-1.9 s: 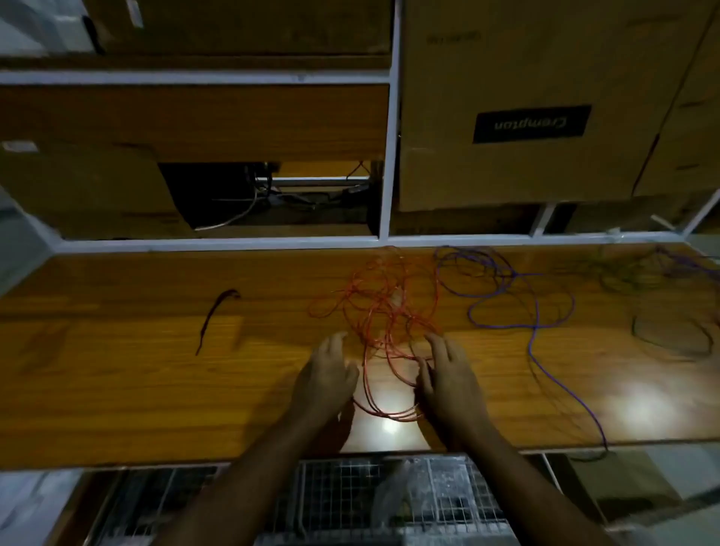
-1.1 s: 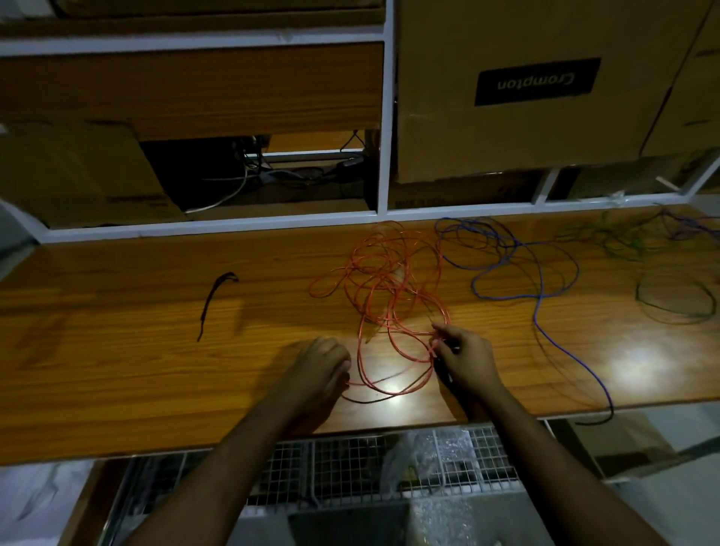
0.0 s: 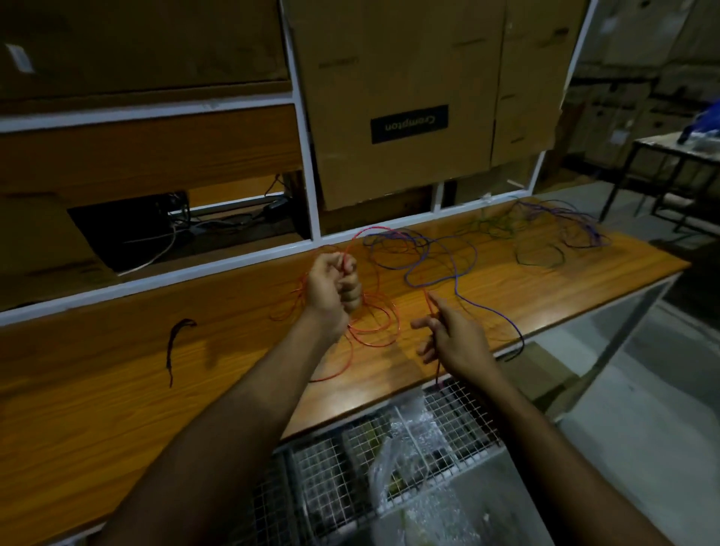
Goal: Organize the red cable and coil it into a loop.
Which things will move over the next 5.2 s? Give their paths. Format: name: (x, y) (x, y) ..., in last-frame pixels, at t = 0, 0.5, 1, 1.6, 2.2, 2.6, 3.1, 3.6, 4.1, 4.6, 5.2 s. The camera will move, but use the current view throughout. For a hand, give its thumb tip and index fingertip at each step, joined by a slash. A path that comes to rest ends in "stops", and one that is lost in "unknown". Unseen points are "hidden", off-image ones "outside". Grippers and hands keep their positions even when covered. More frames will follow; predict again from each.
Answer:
red cable: (366, 304) (335, 301) (319, 294) (351, 282) (340, 276) (330, 273) (333, 271) (339, 264) (339, 262) (340, 265) (330, 267)
left hand: (340, 257)/(348, 271) (303, 260)/(311, 270) (296, 248)/(308, 256) (320, 232)/(328, 245) (282, 216)/(293, 224) (287, 217)/(297, 225) (294, 210)/(306, 218) (294, 205)/(301, 216) (306, 214)/(310, 217) (303, 214)/(305, 229) (262, 201)/(266, 212)
right hand: (432, 320)/(425, 294) (372, 334)/(333, 321) (305, 233)/(319, 235) (353, 213)/(357, 234) (382, 278)/(375, 269) (343, 280)/(332, 270) (308, 208)/(320, 208) (322, 183)/(326, 205) (343, 199)/(348, 209) (340, 200)/(338, 216) (365, 285)/(358, 284)

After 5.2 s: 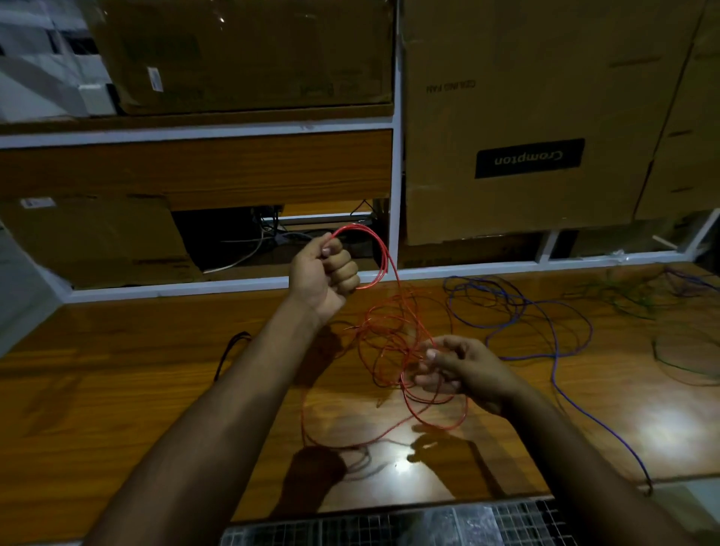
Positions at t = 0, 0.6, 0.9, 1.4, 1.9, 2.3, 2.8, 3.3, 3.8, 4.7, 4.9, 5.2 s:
red cable: (391, 326) (373, 314) (387, 335) (391, 329) (398, 325) (383, 315) (376, 324) (398, 340) (404, 331) (388, 325) stops
left hand: (328, 239)/(327, 256) (344, 252)/(344, 270) (350, 256)/(353, 275) (360, 258)/(374, 270) (359, 251)/(350, 278) (335, 235)/(325, 259) (329, 245)/(329, 268) (361, 258)/(383, 270) (364, 252)/(365, 279) (329, 236)/(333, 261) (333, 248)/(342, 274) (338, 251)/(344, 281)
right hand: (431, 356)/(422, 351) (380, 356)/(359, 339) (390, 309)/(362, 302) (372, 250)/(384, 255) (381, 247)/(397, 263) (432, 332)/(412, 330) (405, 344)/(372, 324) (378, 281)/(373, 264) (377, 248)/(404, 248) (434, 306)/(414, 317) (472, 278)/(442, 278) (469, 283)/(448, 283)

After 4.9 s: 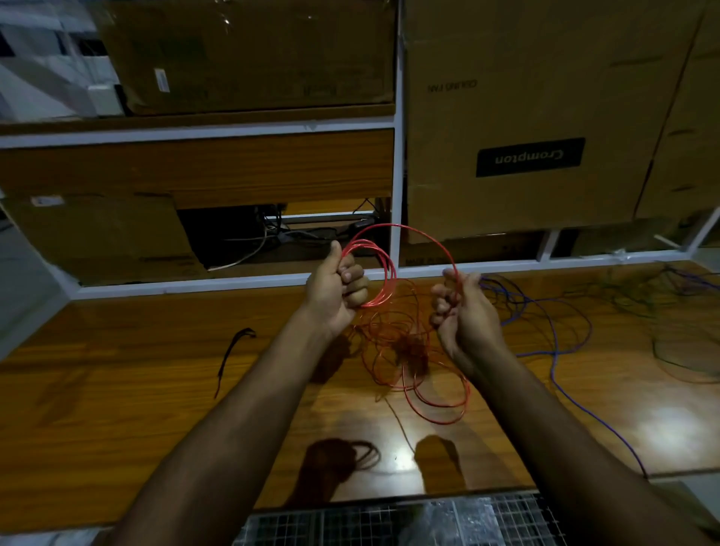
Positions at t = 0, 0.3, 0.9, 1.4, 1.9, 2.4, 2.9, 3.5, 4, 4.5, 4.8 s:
red cable: (391, 321) (392, 323) (386, 320) (378, 323) (396, 323) (400, 334) (400, 330) (397, 332) (384, 316) (387, 313) (379, 311)
left hand: (335, 245)/(343, 271) (339, 248)/(346, 277) (325, 236)/(324, 256) (329, 244)/(334, 265) (362, 256)/(374, 277) (366, 258)/(367, 287) (367, 261)/(363, 285) (357, 259)/(350, 284) (337, 245)/(331, 267) (337, 245)/(335, 266) (328, 248)/(327, 269)
right hand: (471, 275)/(441, 274) (468, 280)/(448, 280) (435, 356)/(423, 355) (412, 351)/(381, 329) (399, 260)/(393, 246) (388, 247)/(391, 258) (400, 251)/(391, 273) (390, 266)/(393, 279) (401, 365)/(397, 354) (355, 362)/(345, 352) (382, 354)/(368, 339)

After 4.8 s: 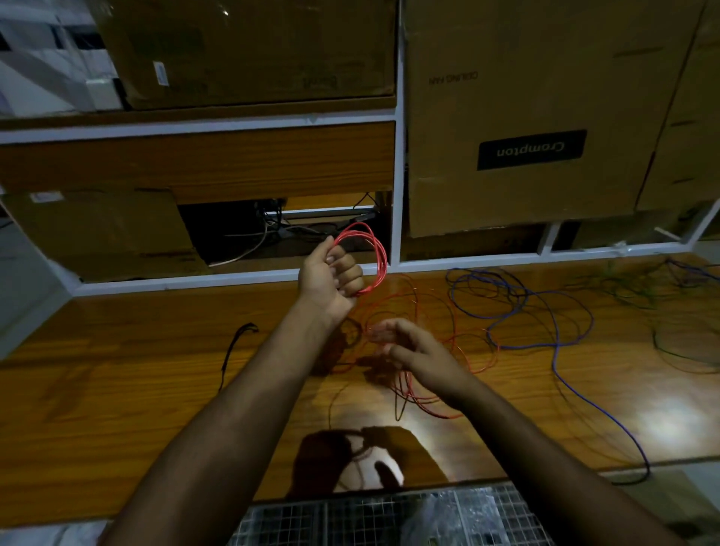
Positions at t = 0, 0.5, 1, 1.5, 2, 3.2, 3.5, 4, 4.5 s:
red cable: (382, 304) (383, 299) (381, 307) (382, 300) (390, 309) (384, 313) (382, 313) (393, 272) (403, 318)
left hand: (331, 241)/(331, 262) (335, 242)/(336, 263) (328, 244)/(330, 265) (339, 246)/(342, 267) (336, 252)/(339, 274) (335, 255)/(340, 277) (331, 252)/(336, 274) (354, 251)/(359, 277) (362, 250)/(368, 276)
right hand: (386, 346)/(372, 332) (355, 345)/(352, 344) (414, 340)/(413, 340) (393, 293)/(387, 287) (454, 295)/(449, 302) (413, 275)/(409, 265) (445, 286)/(436, 293) (361, 309)/(356, 313) (379, 245)/(389, 237)

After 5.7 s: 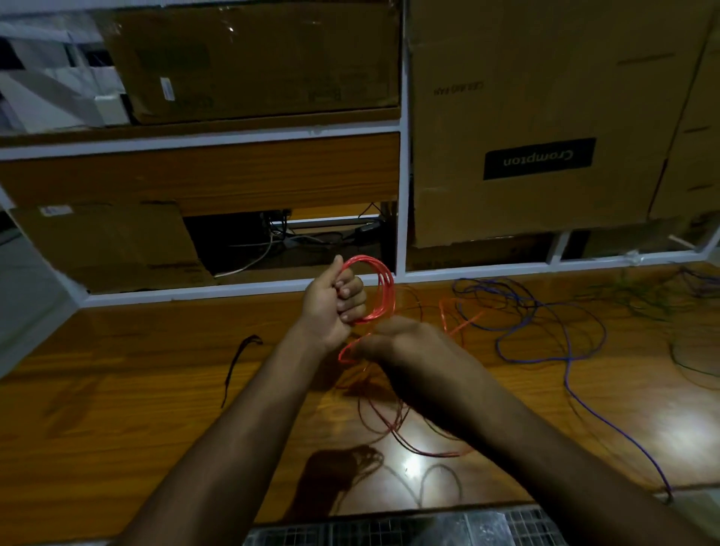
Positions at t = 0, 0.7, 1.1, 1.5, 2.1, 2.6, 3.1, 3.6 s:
red cable: (385, 313) (402, 336) (383, 314) (380, 314) (374, 313) (390, 315) (377, 318) (378, 316)
left hand: (340, 259)/(342, 285) (360, 260)/(349, 293) (334, 251)/(331, 277) (331, 253)/(333, 278) (324, 254)/(327, 285) (340, 267)/(345, 294) (326, 264)/(331, 289) (327, 261)/(331, 286)
right hand: (371, 364)/(340, 352) (410, 260)/(425, 293) (496, 314)/(436, 288) (450, 335)/(450, 332) (489, 288)/(474, 288) (394, 344)/(393, 352) (471, 313)/(465, 321) (469, 310)/(540, 251)

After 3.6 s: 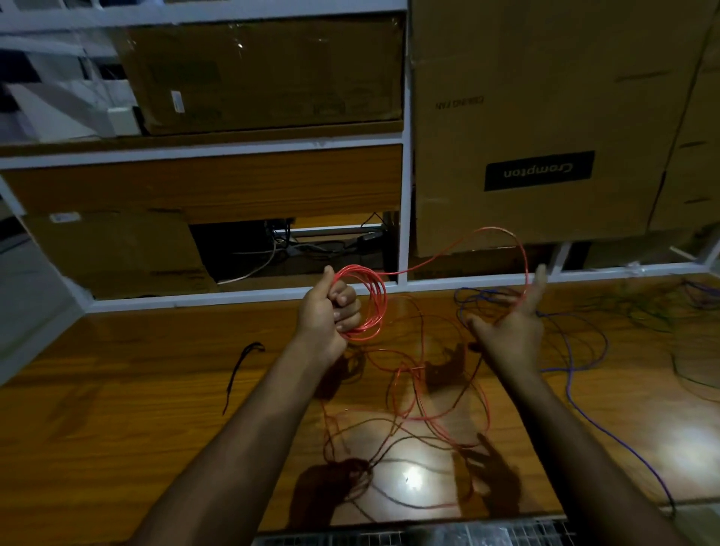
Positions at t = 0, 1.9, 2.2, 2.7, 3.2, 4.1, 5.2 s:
red cable: (380, 324) (406, 357) (406, 331) (395, 317) (391, 324) (392, 328) (399, 348)
left hand: (330, 269)/(334, 294) (371, 282)/(377, 308) (369, 261)/(361, 295) (345, 256)/(345, 283) (349, 264)/(357, 288) (345, 265)/(358, 289) (367, 278)/(359, 305)
right hand: (470, 319)/(540, 262) (373, 278)/(405, 292) (427, 258)/(440, 280) (417, 353)/(425, 376) (397, 376)/(386, 362) (392, 387)/(396, 396) (426, 284)/(427, 292)

